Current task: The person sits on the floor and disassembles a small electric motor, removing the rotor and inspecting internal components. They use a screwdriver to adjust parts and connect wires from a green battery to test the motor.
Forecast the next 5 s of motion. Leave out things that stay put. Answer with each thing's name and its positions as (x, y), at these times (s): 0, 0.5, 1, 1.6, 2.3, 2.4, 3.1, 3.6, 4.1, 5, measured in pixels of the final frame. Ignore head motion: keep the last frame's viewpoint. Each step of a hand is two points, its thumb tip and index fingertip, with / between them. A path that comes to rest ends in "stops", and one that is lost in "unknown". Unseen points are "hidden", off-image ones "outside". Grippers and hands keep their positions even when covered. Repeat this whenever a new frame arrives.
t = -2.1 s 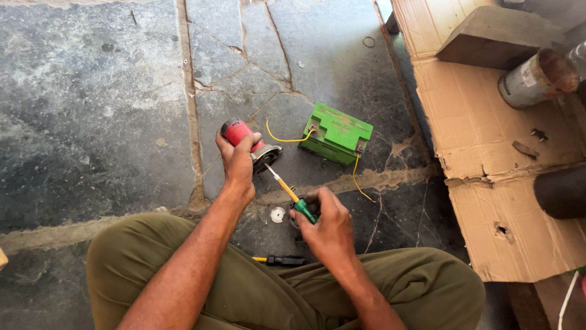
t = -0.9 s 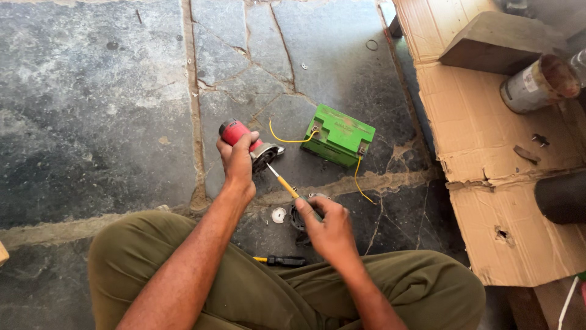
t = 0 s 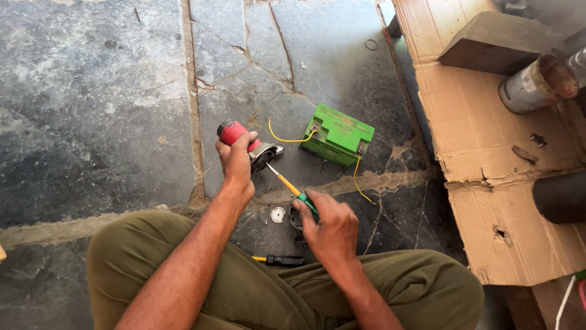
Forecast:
red electric motor with metal flange: (248, 145) (249, 147) (252, 148) (256, 149) (255, 150) (256, 152) (262, 153) (275, 157) (286, 161) (291, 154)
green-handled screwdriver with yellow shaft: (299, 194) (299, 197) (301, 196) (302, 198) (329, 192) (332, 188) (314, 195) (313, 188) (322, 186) (326, 186)
small metal rotor: hidden hidden hidden hidden (287, 159) (290, 157) (274, 162) (277, 161) (292, 164) (296, 158)
left hand: (253, 134)/(235, 131) (252, 136)/(238, 137) (258, 139)/(238, 138) (262, 140)/(238, 137) (251, 137)/(236, 140) (248, 134)/(240, 138) (264, 142)/(230, 142) (258, 137)/(263, 139) (277, 140)/(278, 141) (291, 164)/(286, 140)
right hand: (297, 205)/(309, 193) (298, 202)/(309, 195) (298, 204)/(313, 204) (300, 207)/(313, 193) (333, 198)/(338, 189) (336, 192)/(339, 185) (314, 201)/(322, 189) (317, 202)/(333, 188) (327, 200)/(345, 188) (332, 207)/(354, 202)

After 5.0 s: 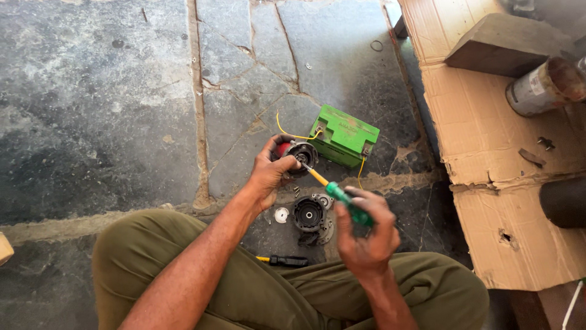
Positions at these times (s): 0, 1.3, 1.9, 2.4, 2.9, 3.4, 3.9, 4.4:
red electric motor with metal flange: (297, 155) (303, 165) (305, 169) (285, 176) (289, 169) (290, 174) (312, 182) (313, 176)
green-handled screwdriver with yellow shaft: (331, 187) (364, 214) stops
small metal rotor: (301, 159) (305, 166) (307, 170) (285, 179) (286, 188) hidden hidden hidden
yellow wire: (294, 137) (294, 137) (294, 137) (294, 137) (328, 138) (333, 145) (330, 139) (327, 142)
left hand: (296, 164)/(291, 140) (296, 165)/(300, 150) (296, 149)/(306, 154) (285, 154)/(287, 150) (290, 160)/(286, 152) (303, 163)/(283, 154) (324, 194)/(308, 150) (325, 192)/(308, 141)
right hand: (338, 208)/(359, 203) (315, 190)/(320, 165) (308, 193)/(315, 170) (326, 179)/(326, 150) (319, 151)/(322, 137) (345, 144)/(343, 131) (337, 151)/(333, 145) (335, 157)/(330, 148)

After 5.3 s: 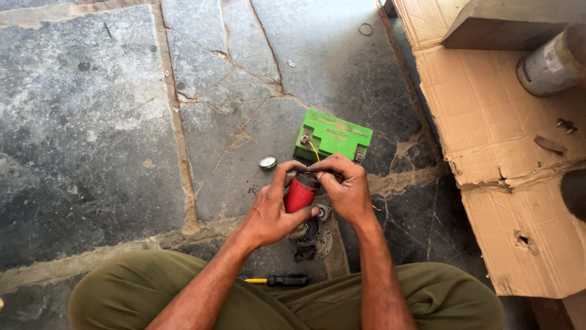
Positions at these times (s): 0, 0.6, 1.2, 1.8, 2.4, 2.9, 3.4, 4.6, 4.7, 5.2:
red electric motor with metal flange: (301, 196) (301, 203) (290, 199) (284, 209) (287, 212) (284, 215) (272, 226) (285, 220) (282, 222) (282, 200)
small metal rotor: hidden hidden (293, 223) (283, 219) (274, 234) (270, 237) hidden hidden hidden (270, 214)
yellow wire: (317, 154) (317, 156) (321, 163) (320, 160) (333, 166) (332, 164) (334, 166) (341, 157) (341, 162) (329, 151)
yellow wire: (353, 226) (353, 226) (353, 226) (326, 193) (358, 178) (357, 178) hidden (407, 159) (401, 164) (364, 172)
left hand: (318, 211)/(300, 164) (316, 213)/(294, 171) (296, 183)/(283, 172) (290, 184)/(303, 202) (296, 196)/(305, 192) (295, 200)/(304, 197) (278, 205)/(305, 214) (287, 203)/(307, 204) (290, 205)/(308, 207) (294, 180)/(302, 188)
right hand: (323, 174)/(312, 169) (315, 176)/(309, 168) (382, 202)/(401, 185) (340, 190)/(341, 181) (322, 188)/(320, 177) (327, 187)/(326, 179) (348, 184)/(346, 169) (335, 200)/(331, 190) (327, 199)/(322, 189) (316, 180)/(316, 159)

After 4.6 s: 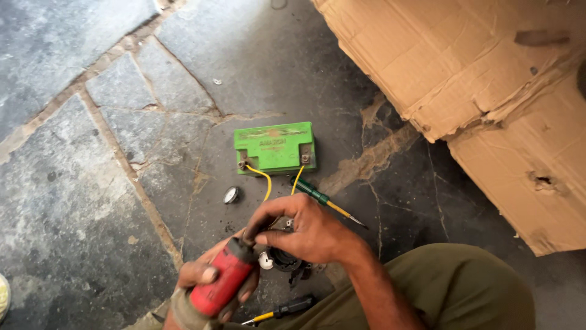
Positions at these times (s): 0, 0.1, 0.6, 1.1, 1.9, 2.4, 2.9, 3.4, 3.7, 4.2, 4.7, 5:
red electric motor with metal flange: (223, 280) (226, 279) (235, 244) (243, 247) (252, 244) (244, 249) (244, 249) (246, 248) (246, 248) (249, 242) stops
small metal rotor: hidden hidden (230, 262) (243, 253) (252, 246) (245, 252) (245, 253) (246, 251) (246, 250) (249, 242) stops
yellow wire: (269, 182) (273, 185) (256, 179) (244, 178) (247, 178) (241, 182) stops
left hand: (209, 268)/(256, 242) (221, 264)/(262, 242) (232, 224)/(254, 222) (242, 221)/(255, 228) (248, 215)/(256, 221) (241, 218)/(251, 229) (242, 221)/(254, 228) (244, 218)/(252, 228) (245, 219)/(252, 228) (243, 213)/(254, 224) stops
right hand: (261, 243)/(252, 234) (259, 239)/(251, 231) (262, 210)/(252, 189) (259, 214)/(250, 189) (264, 213)/(255, 189) (261, 214)/(250, 190) (261, 215)/(250, 191) (260, 214)/(249, 190) (260, 217)/(247, 192) (262, 214)/(252, 187) (258, 218)/(247, 192) (257, 219)/(245, 193)

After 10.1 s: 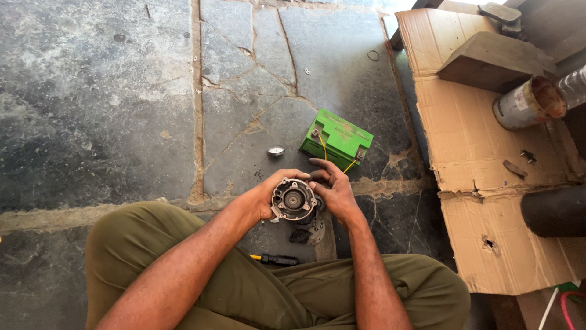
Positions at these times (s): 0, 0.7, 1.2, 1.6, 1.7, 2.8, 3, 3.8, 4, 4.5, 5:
right hand: (311, 186)/(311, 161) (310, 187)/(311, 161) (311, 187)/(311, 161) (318, 179)/(325, 155) (317, 179)/(325, 153) stops

